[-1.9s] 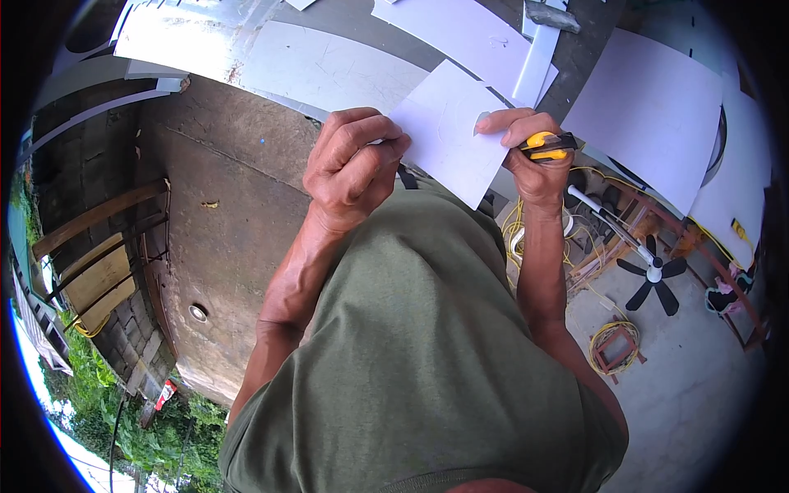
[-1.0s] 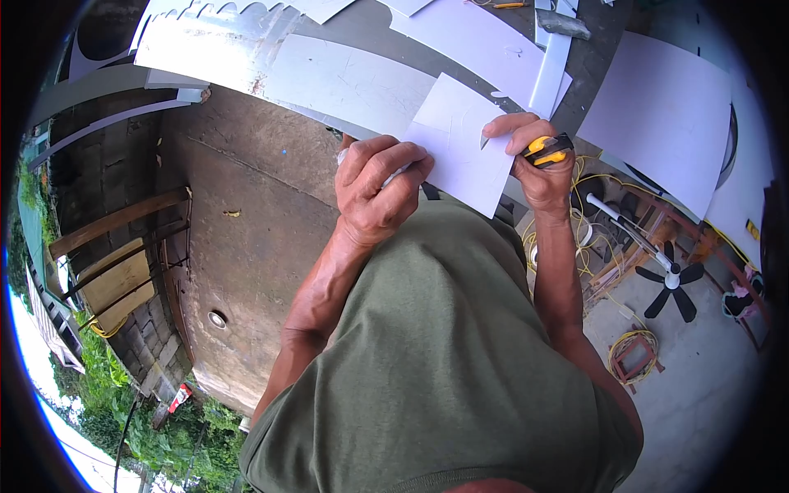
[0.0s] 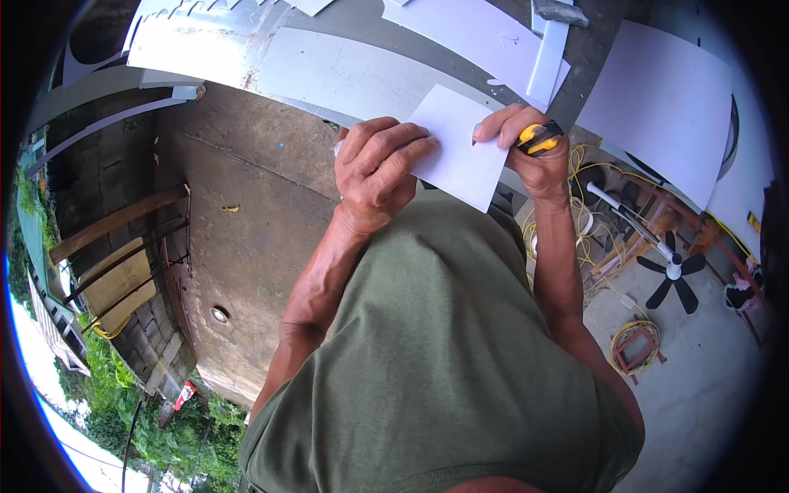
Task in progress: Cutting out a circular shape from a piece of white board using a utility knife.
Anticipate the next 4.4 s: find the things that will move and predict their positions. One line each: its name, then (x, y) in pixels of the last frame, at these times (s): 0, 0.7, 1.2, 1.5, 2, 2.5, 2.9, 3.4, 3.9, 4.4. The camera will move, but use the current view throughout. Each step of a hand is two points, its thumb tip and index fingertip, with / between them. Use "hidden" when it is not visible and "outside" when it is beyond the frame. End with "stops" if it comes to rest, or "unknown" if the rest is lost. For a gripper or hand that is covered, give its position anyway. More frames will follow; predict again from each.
small square white board: (456, 147) (447, 141) (439, 128) (439, 129) (439, 128) (443, 131) (442, 132) (442, 127) (424, 106) (408, 115)
yellow and black utility knife: (539, 138) (525, 129) (499, 127) (497, 127) (497, 126) (499, 128) (499, 128) (493, 126) (480, 110) (500, 123)
left hand: (407, 165)/(429, 137) (418, 159)/(433, 133) (427, 138)/(422, 135) (425, 138)/(420, 130) (423, 139)/(420, 131) (427, 148)/(422, 135) (423, 152)/(423, 135) (426, 138)/(422, 124) (410, 110)/(404, 99) (431, 88)/(435, 91)
right hand: (488, 148)/(505, 145) (484, 142)/(494, 127) (465, 125)/(468, 121) (463, 127)/(465, 121) (462, 132)/(468, 121) (468, 133)/(469, 123) (468, 133)/(471, 125) (462, 129)/(467, 121) (459, 110)/(468, 104) (492, 102)/(494, 109)

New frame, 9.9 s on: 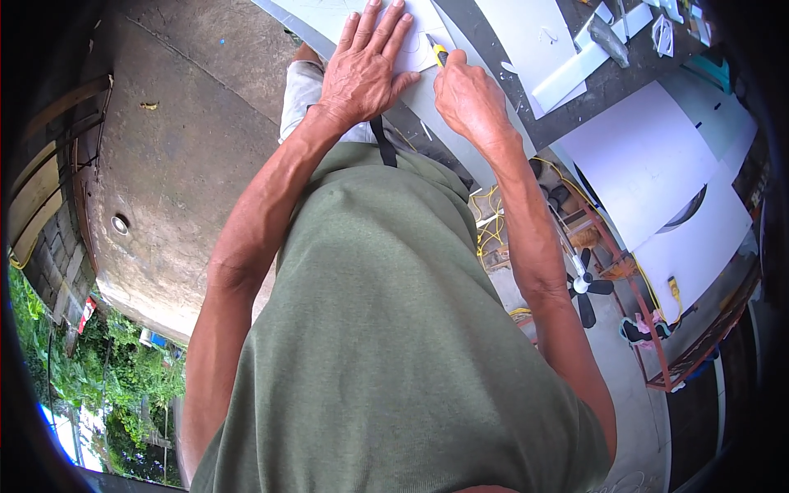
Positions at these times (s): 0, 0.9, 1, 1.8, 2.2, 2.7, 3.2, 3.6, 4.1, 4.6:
small square white board: hidden (417, 40) (418, 40) (424, 57) (423, 55) (423, 54) (425, 55) (422, 62) (422, 59) (416, 46)
yellow and black utility knife: (443, 58) (446, 70) (448, 68) (455, 76) (454, 80) (451, 85) (452, 86) (460, 79) (455, 77) (463, 70)
right hand: (437, 73)/(457, 75) (446, 81)/(461, 88) (449, 80)/(464, 87) (450, 91)/(468, 95) (449, 96)/(465, 100) (444, 99)/(459, 106) (442, 101)/(455, 109) (462, 93)/(477, 95) (451, 93)/(468, 99) (462, 85)/(474, 87)

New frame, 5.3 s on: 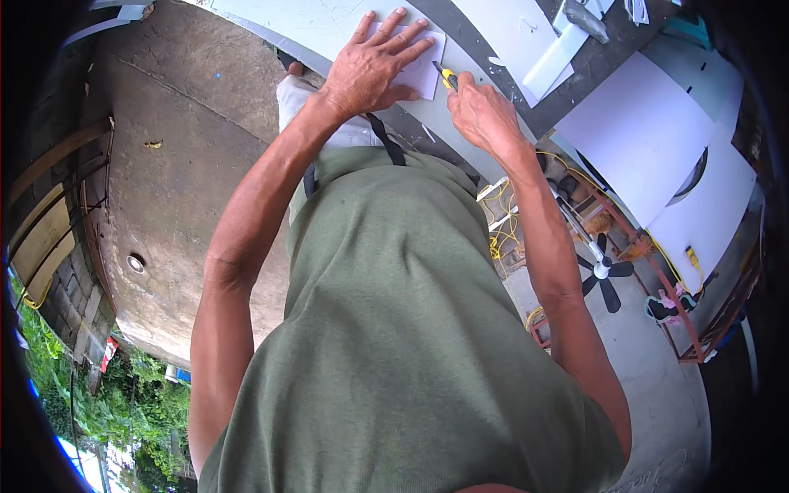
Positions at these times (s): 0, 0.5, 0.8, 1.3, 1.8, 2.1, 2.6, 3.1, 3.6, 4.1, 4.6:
yellow and black utility knife: (451, 80) (444, 85) (443, 86) (442, 86) (462, 82) (460, 84) (454, 91) (451, 97) (468, 76) (456, 72) (456, 79)
right hand: (453, 95)/(466, 95) (443, 103)/(457, 103) (440, 105)/(455, 105) (438, 101)/(452, 107) (458, 87)/(473, 97) (456, 93)/(470, 100) (451, 106)/(466, 109) (447, 106)/(459, 115) (469, 89)/(485, 86) (459, 87)/(472, 87) (455, 93)/(470, 95)

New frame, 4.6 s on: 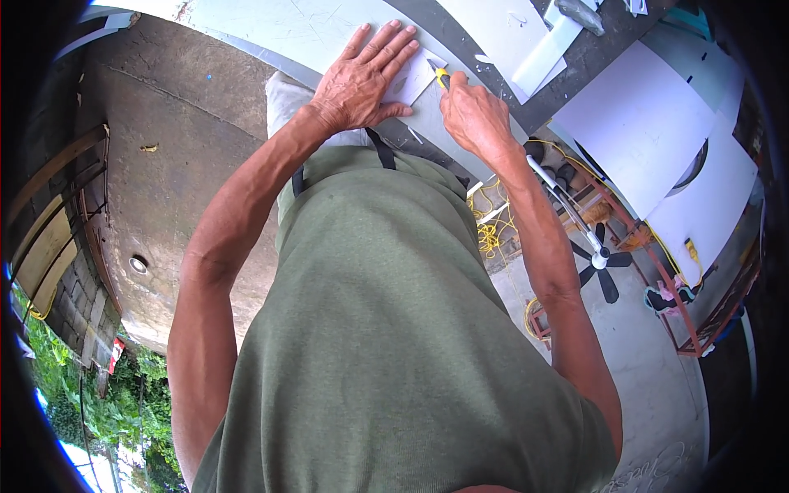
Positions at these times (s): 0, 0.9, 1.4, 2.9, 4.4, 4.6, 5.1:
yellow and black utility knife: (444, 79) (449, 76) (447, 75) (455, 88) (443, 95) (446, 92) (441, 73)
right hand: (443, 94)/(459, 95) (451, 89)/(466, 88) (450, 89)/(464, 88) (448, 97)/(460, 102) (433, 109)/(450, 113) (442, 104)/(457, 107) (441, 84)/(456, 89)

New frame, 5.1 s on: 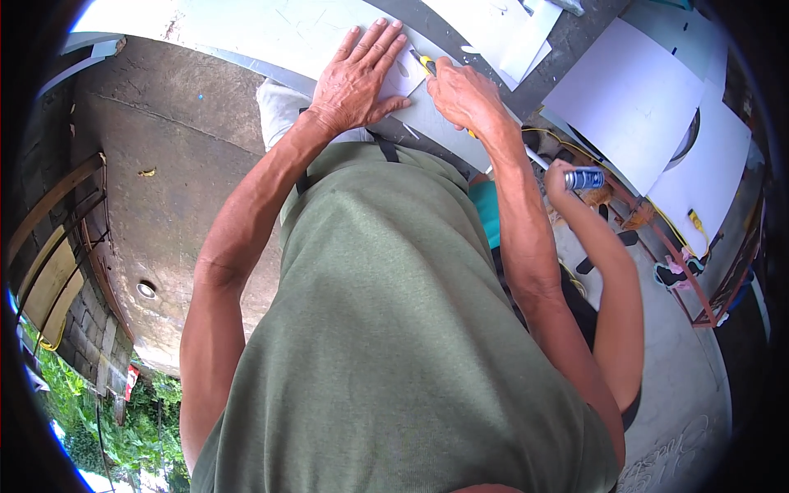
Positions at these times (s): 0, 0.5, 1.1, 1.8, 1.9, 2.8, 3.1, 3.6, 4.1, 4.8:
yellow and black utility knife: (430, 67) (432, 76) (432, 82) (441, 77) (444, 74) (442, 83) (441, 86) (443, 89) (446, 84) (440, 92)
right hand: (431, 78)/(446, 81) (435, 92)/(449, 91) (433, 98)/(448, 100) (442, 90)/(458, 89) (447, 85)/(461, 82) (442, 97)/(458, 97) (438, 101)/(455, 102) (441, 100)/(456, 105) (450, 99)/(462, 99) (438, 107)/(453, 111)

